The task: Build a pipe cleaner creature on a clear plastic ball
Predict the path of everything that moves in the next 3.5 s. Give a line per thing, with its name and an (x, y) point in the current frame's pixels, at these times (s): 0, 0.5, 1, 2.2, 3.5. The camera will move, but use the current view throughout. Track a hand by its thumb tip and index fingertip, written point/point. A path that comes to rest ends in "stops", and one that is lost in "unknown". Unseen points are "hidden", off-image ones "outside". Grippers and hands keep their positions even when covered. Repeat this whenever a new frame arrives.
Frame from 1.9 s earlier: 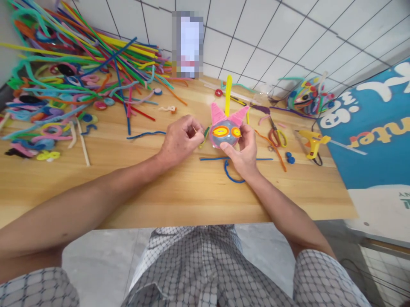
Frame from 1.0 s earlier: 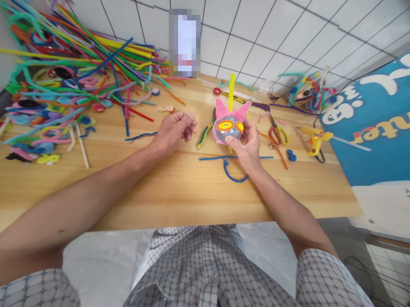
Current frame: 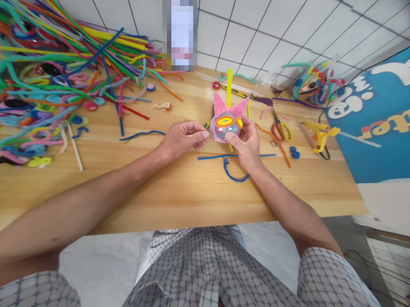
left hand: (215, 134)/(204, 137) (213, 131)/(203, 136) (219, 139)/(204, 140) (212, 139)/(206, 140) (195, 123)/(190, 120)
right hand: (224, 135)/(232, 117) (219, 139)/(230, 119) (218, 139)/(229, 120) (219, 140)/(232, 118) (212, 136)/(222, 124)

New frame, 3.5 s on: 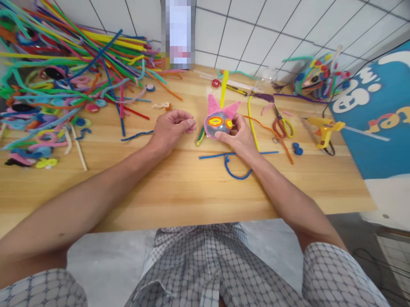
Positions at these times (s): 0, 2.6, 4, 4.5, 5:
left hand: (195, 122)/(190, 119) (223, 136)/(214, 115) stops
right hand: (212, 134)/(222, 122) (284, 108)/(278, 121) (244, 136)/(241, 140) (248, 132)/(246, 135) (250, 129)/(250, 134)

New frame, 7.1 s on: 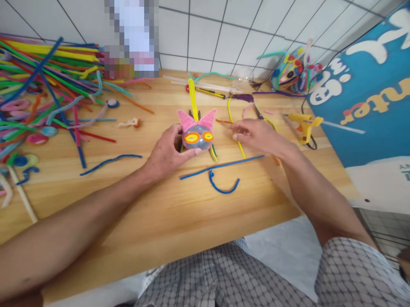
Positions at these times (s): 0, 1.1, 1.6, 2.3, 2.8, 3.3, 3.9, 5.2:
left hand: (201, 151)/(192, 134) (200, 150)/(191, 132) (191, 128)/(187, 124) (192, 125)/(187, 130) (206, 155)/(195, 132) unknown
right hand: (232, 131)/(232, 128) (200, 152)/(204, 128) (213, 131)/(211, 119) (186, 85)/(198, 98) (187, 92)/(195, 95) (189, 92)/(194, 95) (189, 95)/(193, 99) (194, 95)/(202, 91)

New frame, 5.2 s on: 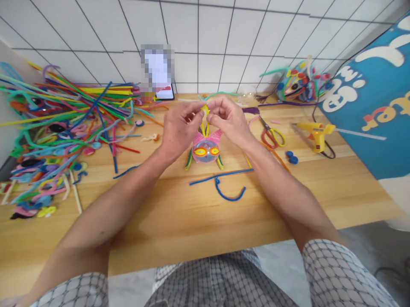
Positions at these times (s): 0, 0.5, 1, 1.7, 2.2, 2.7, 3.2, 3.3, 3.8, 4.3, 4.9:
plastic ball creature with pink ears and yellow loop: (206, 149) (206, 150) (206, 151) (205, 151) (205, 152) (207, 141) (204, 121) (199, 126) (197, 143) (205, 146) (204, 144)
left hand: (207, 111)/(207, 106) (207, 114)/(208, 109) (205, 114)/(207, 112) (202, 114)/(206, 111) (208, 113)/(209, 109) (191, 112)/(194, 119) (196, 142)/(191, 129) (201, 149)/(188, 121) (209, 159)/(198, 128) (210, 160)/(200, 148) (209, 156)/(201, 143)
right hand: (199, 113)/(207, 109) (202, 111)/(209, 109) (202, 111)/(209, 110) (202, 113)/(207, 110) (201, 113)/(208, 113) (202, 104)/(214, 108) (197, 38)/(219, 53) (196, 46)/(217, 62) (190, 82)/(204, 92) (196, 104)/(204, 109) (211, 151)/(216, 136)

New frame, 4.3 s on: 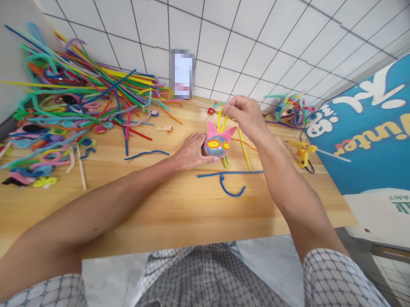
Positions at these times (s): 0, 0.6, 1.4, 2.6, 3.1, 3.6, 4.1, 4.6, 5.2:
left hand: (217, 158)/(209, 146) (217, 154)/(211, 142) (217, 158)/(210, 138) (254, 206)/(245, 182) (227, 191)/(210, 204) (217, 191)/(217, 193) (209, 181)/(209, 182) (216, 198)/(217, 198) (213, 195)/(215, 196)
right hand: (218, 107)/(224, 113) (221, 150)/(224, 139) (218, 155)/(220, 144) (207, 189)/(201, 188) (208, 211)/(206, 210) (245, 161)/(244, 165) (230, 174)/(230, 177) (238, 170)/(236, 173) (228, 182)/(218, 181)

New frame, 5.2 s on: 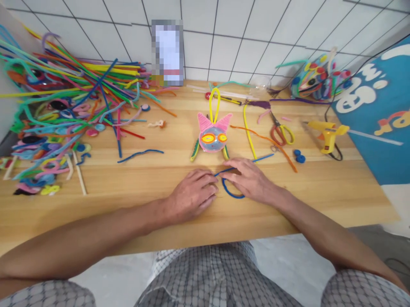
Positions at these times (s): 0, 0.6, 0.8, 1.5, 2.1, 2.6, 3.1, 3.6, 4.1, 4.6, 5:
curved blue pipe cleaner: (229, 193) (216, 193) (217, 193) (225, 200) (225, 200) (225, 200) (225, 200) (225, 200) (236, 196) (228, 203) (228, 203)
left hand: (214, 193)/(216, 194) (215, 192)/(215, 192) (215, 192)/(215, 192) (209, 182)/(211, 180) (208, 176)/(206, 180) (208, 178)/(210, 178) (210, 176)/(210, 179) (215, 177)/(213, 180) (213, 179)/(210, 184) stops
right hand: (230, 177)/(220, 177) (230, 179)/(227, 178) (228, 183)/(223, 175) (234, 174)/(232, 173) (230, 173)/(228, 169) (232, 177)/(228, 177) (234, 174)/(232, 173) (220, 175)/(215, 177) (227, 176)/(224, 179) (230, 175)/(227, 179) (232, 173)/(229, 176)

